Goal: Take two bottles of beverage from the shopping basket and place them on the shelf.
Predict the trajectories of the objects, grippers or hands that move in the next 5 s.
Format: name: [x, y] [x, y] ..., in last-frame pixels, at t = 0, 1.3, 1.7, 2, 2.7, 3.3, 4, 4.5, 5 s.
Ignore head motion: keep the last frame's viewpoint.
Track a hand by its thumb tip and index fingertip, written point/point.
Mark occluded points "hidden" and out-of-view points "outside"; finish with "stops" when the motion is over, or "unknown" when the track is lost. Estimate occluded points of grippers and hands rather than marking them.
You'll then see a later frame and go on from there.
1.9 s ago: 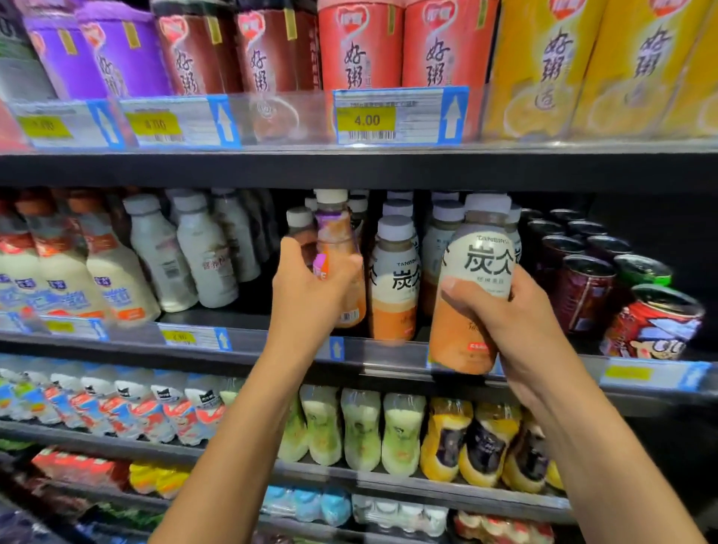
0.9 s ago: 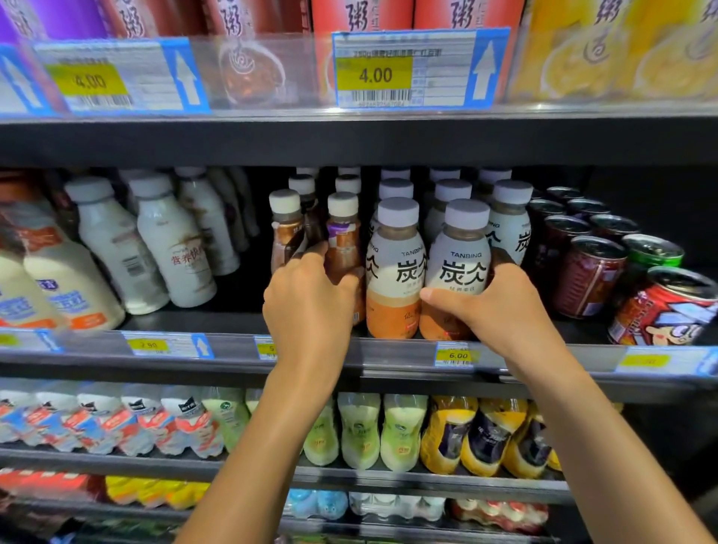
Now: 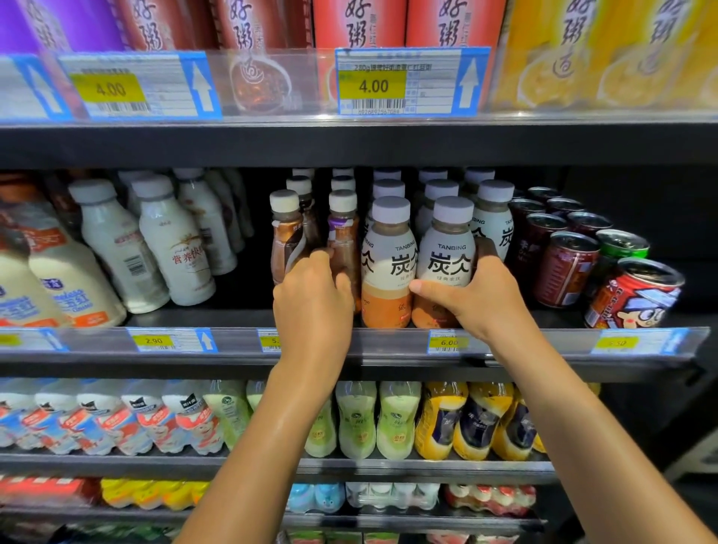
white and orange Tanbing bottle: [445, 264] [502, 267] [498, 266] [496, 264] [497, 263] [497, 263] [498, 264] [508, 264] [508, 264]
white and orange Tanbing bottle: [388, 264] [447, 264] [448, 264] [447, 263] [448, 262] [448, 263] [448, 263] [438, 261] [438, 261]
left hand: [335, 266]/[326, 255] [461, 295]/[418, 289] [463, 292]/[423, 294] [464, 292]/[421, 290] [461, 294]/[424, 288] [459, 296]/[423, 294] [458, 294]/[419, 291] [312, 257]/[277, 257] [314, 293]/[268, 268]
right hand: [411, 283]/[443, 263] [490, 309]/[515, 271] [494, 305]/[506, 260] [491, 305]/[502, 256] [494, 302]/[510, 256] [488, 302]/[510, 257] [488, 302]/[509, 263] [377, 259]/[390, 237] [323, 279]/[350, 289]

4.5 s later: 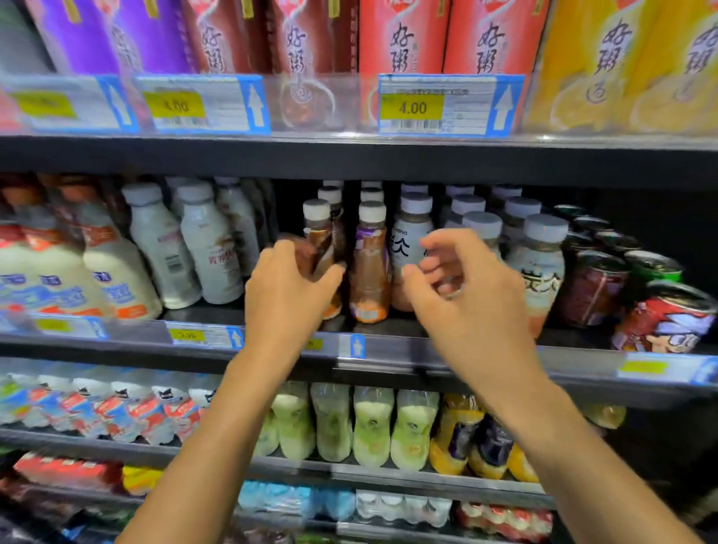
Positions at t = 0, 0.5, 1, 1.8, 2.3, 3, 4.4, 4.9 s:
left hand: [341, 264]/[307, 262] [339, 298]/[297, 272] [338, 297]/[309, 267] [335, 297]/[309, 273] [335, 297]/[310, 269] [335, 297]/[313, 270] [335, 299]/[314, 273] [334, 299]/[314, 278]
right hand: [406, 269]/[419, 249] [349, 286]/[374, 297] [355, 293]/[381, 295] [349, 295]/[389, 288] [349, 300]/[383, 296] stops

